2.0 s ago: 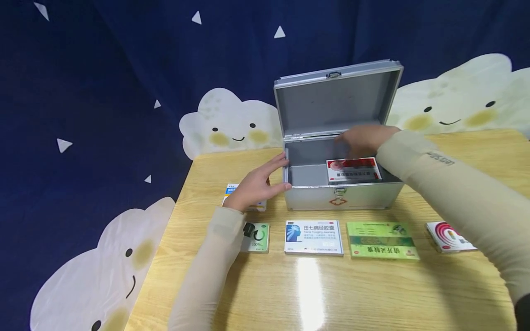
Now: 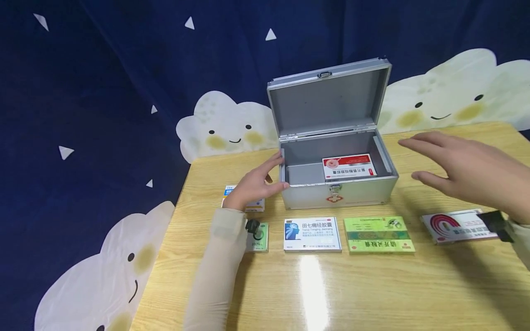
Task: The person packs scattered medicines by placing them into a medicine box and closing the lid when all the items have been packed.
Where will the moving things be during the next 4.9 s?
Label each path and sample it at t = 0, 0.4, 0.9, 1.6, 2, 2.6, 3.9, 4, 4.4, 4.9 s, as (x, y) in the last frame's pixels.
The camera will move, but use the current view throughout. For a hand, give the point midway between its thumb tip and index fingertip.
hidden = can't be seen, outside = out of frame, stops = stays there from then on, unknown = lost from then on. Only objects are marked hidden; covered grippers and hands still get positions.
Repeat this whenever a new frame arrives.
white medicine carton with red swirl: (460, 225) (460, 225) (460, 225) (460, 225) (460, 225) (460, 225) (455, 218) (455, 218) (456, 211) (456, 191)
right hand: (409, 161) (428, 179) (412, 183) (402, 186) (412, 187) (452, 205) (447, 222) (447, 221) (451, 214) (452, 196)

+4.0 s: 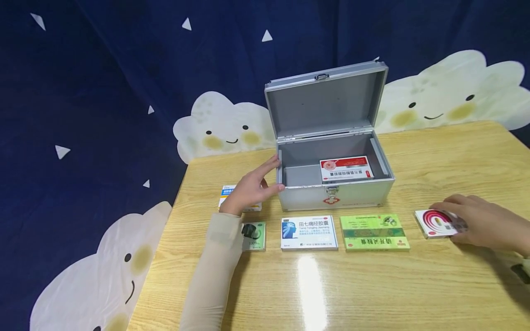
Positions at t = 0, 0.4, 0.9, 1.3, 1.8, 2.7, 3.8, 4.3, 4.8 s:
white medicine carton with red swirl: (450, 221) (452, 214) (451, 195) (445, 174) (426, 158) (367, 139) (345, 148) (342, 145) (338, 148)
right hand: (443, 223) (447, 216) (447, 198) (441, 179) (420, 161) (363, 142) (342, 151) (340, 148) (335, 151)

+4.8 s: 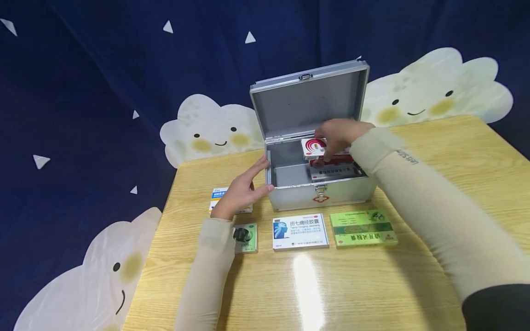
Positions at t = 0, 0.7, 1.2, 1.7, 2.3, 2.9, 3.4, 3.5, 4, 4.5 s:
white medicine carton with red swirl: (325, 147) (326, 154) (329, 159) (326, 161) (326, 165) (326, 164) (336, 164) stops
right hand: (322, 150) (331, 162) (340, 161) (338, 163) (337, 163) (337, 159) (331, 159) (328, 156) (323, 146) (340, 141)

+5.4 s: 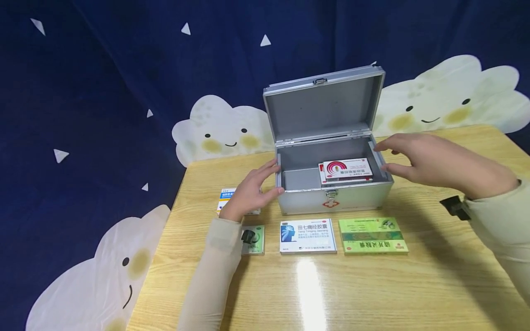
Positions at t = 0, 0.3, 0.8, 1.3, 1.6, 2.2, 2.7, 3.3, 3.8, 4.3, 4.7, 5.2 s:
right hand: (380, 161) (395, 166) (399, 191) (393, 211) (388, 218) (378, 226) (371, 235) (372, 236) (373, 237) (373, 239) (374, 238) (377, 236)

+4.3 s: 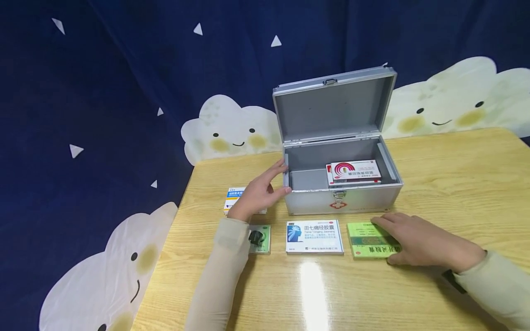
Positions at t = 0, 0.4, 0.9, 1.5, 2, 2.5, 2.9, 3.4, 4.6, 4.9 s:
large yellow-green medicine carton: (383, 240) (384, 240) (387, 239) (388, 236) (386, 234) (390, 232) (395, 228) (396, 225) (396, 194) (394, 187)
right hand: (380, 241) (382, 240) (385, 238) (384, 235) (384, 232) (389, 231) (396, 229) (398, 225) (397, 196) (396, 190)

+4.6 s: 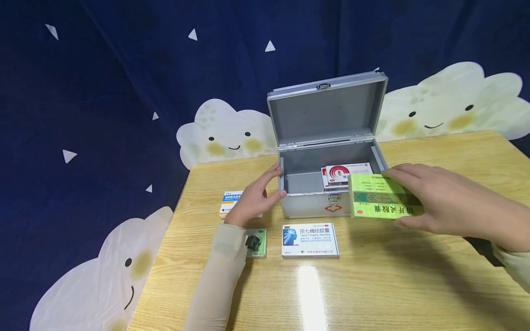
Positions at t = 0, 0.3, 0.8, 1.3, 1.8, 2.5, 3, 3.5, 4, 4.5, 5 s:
large yellow-green medicine carton: (388, 196) (387, 189) (383, 180) (377, 172) (373, 168) (360, 164) (349, 162) (348, 158) (347, 160) (348, 161) (347, 168)
right hand: (390, 198) (389, 192) (386, 183) (381, 173) (373, 167) (359, 164) (346, 161) (344, 158) (341, 161) (343, 160) (344, 167)

